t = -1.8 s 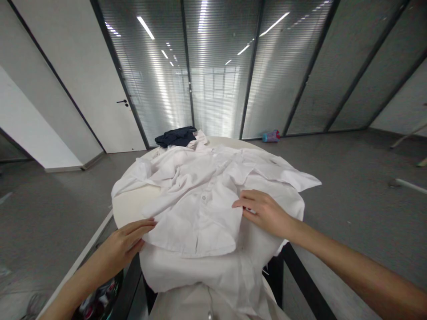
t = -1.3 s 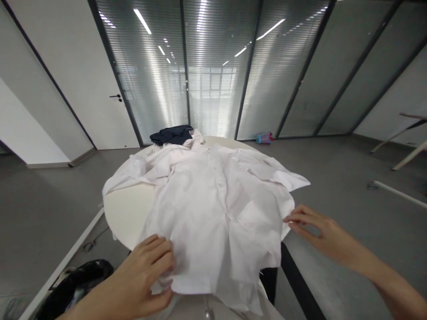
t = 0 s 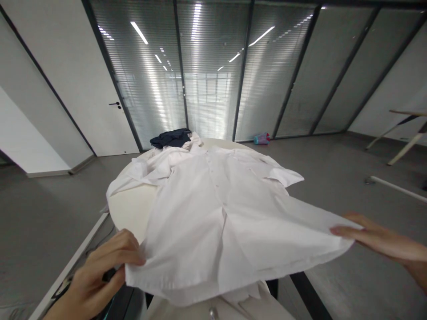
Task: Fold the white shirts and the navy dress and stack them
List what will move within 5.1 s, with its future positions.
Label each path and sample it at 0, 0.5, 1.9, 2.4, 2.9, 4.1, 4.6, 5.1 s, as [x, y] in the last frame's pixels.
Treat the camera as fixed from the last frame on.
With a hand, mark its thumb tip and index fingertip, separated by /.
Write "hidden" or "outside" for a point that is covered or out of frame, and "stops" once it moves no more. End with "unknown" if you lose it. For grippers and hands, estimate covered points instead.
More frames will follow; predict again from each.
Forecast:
white long-sleeved shirt: [217, 213] [216, 211] [227, 202] [230, 200] [226, 199] [212, 202] [216, 207] [212, 204]
left hand: [128, 260]/[146, 267] [182, 269]/[196, 262] [245, 157]/[245, 156] [243, 144]/[242, 144] [253, 156]/[253, 153] [132, 160]/[128, 158] unknown

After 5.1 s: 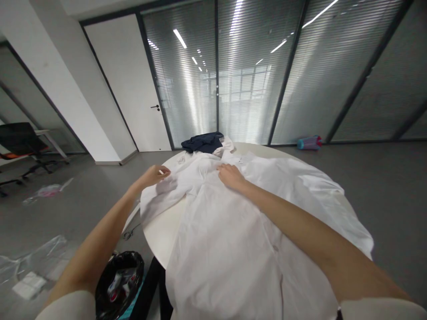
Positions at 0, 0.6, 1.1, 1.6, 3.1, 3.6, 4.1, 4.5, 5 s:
white long-sleeved shirt: [244, 227] [232, 223] [241, 225] [249, 263] stops
navy dress: [203, 142] [203, 142] [203, 142] hidden hidden [240, 192] [232, 189] [230, 179] [228, 186]
left hand: [167, 176]/[168, 176] [174, 167]/[173, 167] [176, 173]/[174, 170] unknown
right hand: [220, 172]/[216, 170] [209, 154]/[208, 152] [246, 160]/[250, 158] [260, 170]/[261, 166] [260, 171]/[260, 167] [269, 149]/[259, 157] [248, 161]/[245, 161] [285, 145]/[278, 144] [255, 164]/[254, 163]

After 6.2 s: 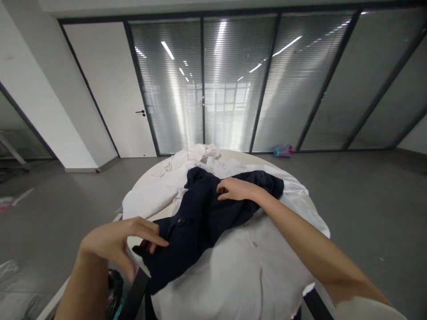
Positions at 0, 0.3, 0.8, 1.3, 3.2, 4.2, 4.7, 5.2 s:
navy dress: [204, 213] [207, 214] [209, 217] [209, 219] [216, 105] [224, 235] [233, 243] [226, 229]
left hand: [146, 266]/[170, 244] [171, 235]/[165, 238] [168, 220]/[170, 213] [172, 219]/[160, 227] [135, 65]/[123, 28] [192, 151]/[178, 145] [196, 178]/[188, 180] [183, 177]/[176, 180]
right hand: [219, 201]/[218, 198] [211, 188]/[201, 187] [191, 207]/[192, 208] [198, 201]/[198, 204] unknown

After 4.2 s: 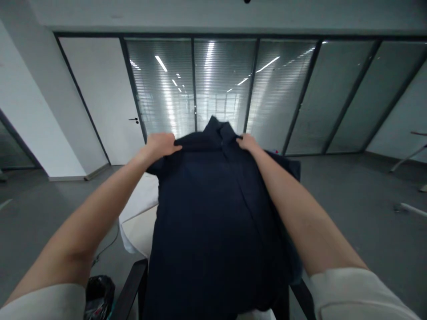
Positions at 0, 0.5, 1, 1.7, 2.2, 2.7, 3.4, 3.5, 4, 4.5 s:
navy dress: [213, 222] [223, 234] [217, 224] [221, 227] [219, 232] [220, 230] [221, 226] [222, 227] [225, 230] [227, 239]
left hand: [184, 148]/[172, 144] [188, 175]/[181, 177] [176, 174]/[170, 178] [158, 184]/[152, 183] [200, 172]/[200, 169] [203, 179]/[202, 172] [184, 300]/[187, 290] [189, 301]/[192, 289] [174, 272]/[157, 275] [172, 293]/[171, 267]

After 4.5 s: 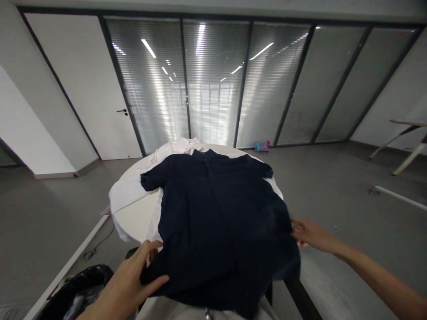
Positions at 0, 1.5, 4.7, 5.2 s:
white button-up shirt: [187, 145] [187, 145] [207, 177] [200, 172]
left hand: [163, 269]/[163, 248] [209, 176]/[205, 169] [167, 179]/[171, 171] unknown

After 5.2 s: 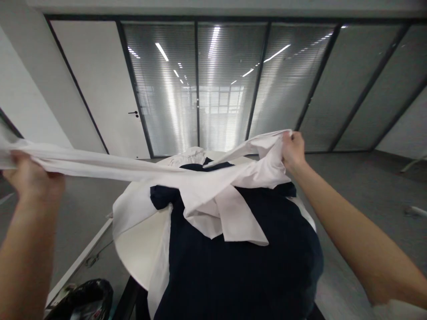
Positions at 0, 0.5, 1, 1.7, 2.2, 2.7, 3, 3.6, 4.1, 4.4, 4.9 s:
white button-up shirt: [213, 188] [221, 211] [219, 218] [222, 210] [215, 194] [218, 193] [218, 194] [223, 198] [238, 258] [238, 258] [235, 235]
right hand: [285, 132]/[284, 136] [321, 192]/[337, 197] [251, 188]/[254, 189] [241, 174]/[240, 174] [230, 155]/[231, 155] [226, 165]/[227, 160] [248, 203]/[249, 202] [334, 184]/[327, 190] [390, 264]/[402, 266] [297, 235]/[316, 247] [288, 209]/[283, 204]

